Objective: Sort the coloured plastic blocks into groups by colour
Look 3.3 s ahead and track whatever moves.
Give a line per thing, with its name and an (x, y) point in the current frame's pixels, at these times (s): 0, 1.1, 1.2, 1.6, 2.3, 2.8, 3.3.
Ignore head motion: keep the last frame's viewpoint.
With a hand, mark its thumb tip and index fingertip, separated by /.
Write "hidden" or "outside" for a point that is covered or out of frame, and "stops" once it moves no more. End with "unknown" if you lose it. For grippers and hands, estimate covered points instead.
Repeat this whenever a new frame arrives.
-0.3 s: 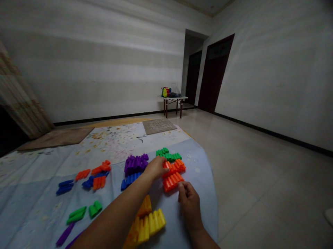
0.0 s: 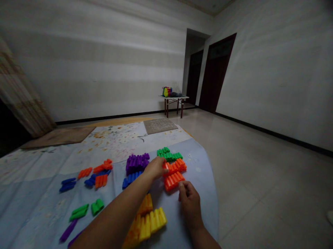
orange plastic block: (101, 181) (101, 181) (101, 181) (102, 183) (92, 199) (101, 186) (111, 172)
left hand: (167, 171)/(167, 166) (87, 184)/(88, 185) (79, 194)/(79, 195) (99, 184)/(99, 184) (69, 203)/(73, 198) unknown
right hand: (181, 184)/(178, 189) (177, 188)/(177, 193) (177, 189)/(177, 193) (176, 190)/(176, 192) (175, 192)/(175, 193) (177, 187)/(175, 190) (173, 198)/(169, 200)

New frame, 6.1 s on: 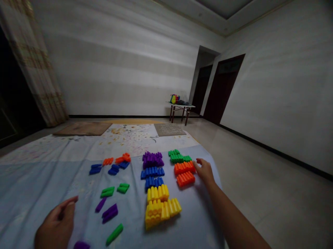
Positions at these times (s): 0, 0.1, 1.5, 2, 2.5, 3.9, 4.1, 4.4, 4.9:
orange three-prong block: (108, 162) (108, 162) (108, 162) (108, 162) (112, 168) (119, 182) stops
small orange block: (126, 157) (126, 157) (128, 157) (127, 177) (124, 208) stops
orange two-prong block: (120, 160) (120, 160) hidden (111, 191) (103, 197) stops
blue three-prong block: (114, 169) (114, 169) (114, 169) (114, 169) (114, 169) (96, 209) (96, 211) (96, 214) (94, 222)

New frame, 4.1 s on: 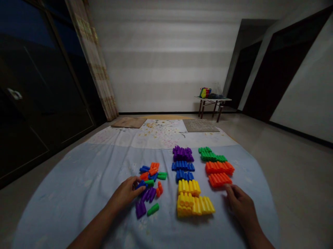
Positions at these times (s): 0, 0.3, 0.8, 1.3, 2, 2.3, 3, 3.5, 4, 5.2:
blue three-prong block: (139, 185) (140, 187) (138, 192) (164, 167) (187, 169) (188, 169) (188, 170) hidden hidden hidden
left hand: (145, 186)/(142, 184) (139, 182)/(136, 176) (137, 198)/(141, 188) (165, 173)/(164, 164) (191, 178)/(188, 168) (190, 168)/(186, 165) (191, 176)/(190, 168) (173, 155)/(171, 153) (149, 168)/(147, 168) unknown

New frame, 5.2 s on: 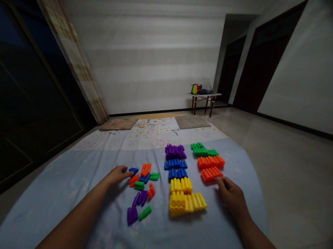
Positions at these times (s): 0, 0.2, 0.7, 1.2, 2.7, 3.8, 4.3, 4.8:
narrow orange block: (145, 173) (145, 173) (145, 173) hidden hidden hidden hidden (136, 171)
blue plastic block: (134, 171) (133, 172) (132, 166) (169, 166) hidden hidden hidden hidden
small blue block: (144, 178) (144, 178) (144, 178) (144, 178) (144, 178) (147, 177) (145, 178) (164, 161)

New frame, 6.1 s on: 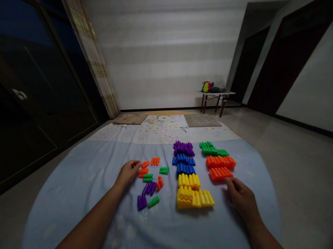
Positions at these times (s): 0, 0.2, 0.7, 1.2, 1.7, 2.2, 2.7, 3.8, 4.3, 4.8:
orange two-prong block: (143, 172) (143, 172) (146, 171) (145, 170) (143, 167) (194, 150) (219, 152) hidden hidden hidden
left hand: (142, 164)/(141, 164) (143, 171)/(144, 169) (149, 174)/(148, 169) (147, 172)/(142, 165) (145, 169)/(139, 166) (192, 155)/(189, 146) (217, 155)/(216, 148) (207, 143)/(205, 139) (135, 171)/(136, 168) (137, 174)/(140, 173)
right hand: (226, 180)/(224, 183) (226, 180)/(224, 184) (225, 179)/(223, 183) (227, 176)/(224, 182) (232, 175)/(228, 181) (230, 175)/(226, 181) (229, 173)/(225, 180) (230, 175)/(225, 182) (223, 179)/(221, 183) (224, 181)/(225, 189)

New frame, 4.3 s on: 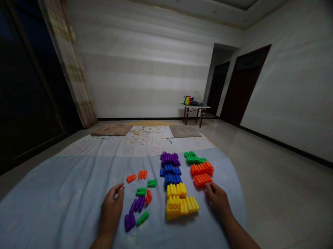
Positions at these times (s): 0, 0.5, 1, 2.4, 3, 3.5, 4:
small orange block: (148, 197) (148, 197) (148, 197) (148, 197) (150, 197) (175, 165) (198, 162)
left hand: (122, 188)/(123, 185) (124, 191)/(127, 189) (127, 192)/(129, 190) (147, 203)/(148, 194) (150, 200)/(150, 193) (175, 169)/(172, 161) (198, 164)/(197, 159)
right hand: (206, 184)/(204, 189) (206, 187)/(208, 194) (206, 187)/(209, 195) (206, 184)/(206, 192) (206, 183)/(205, 191) (207, 181)/(205, 189) (206, 180)/(206, 188)

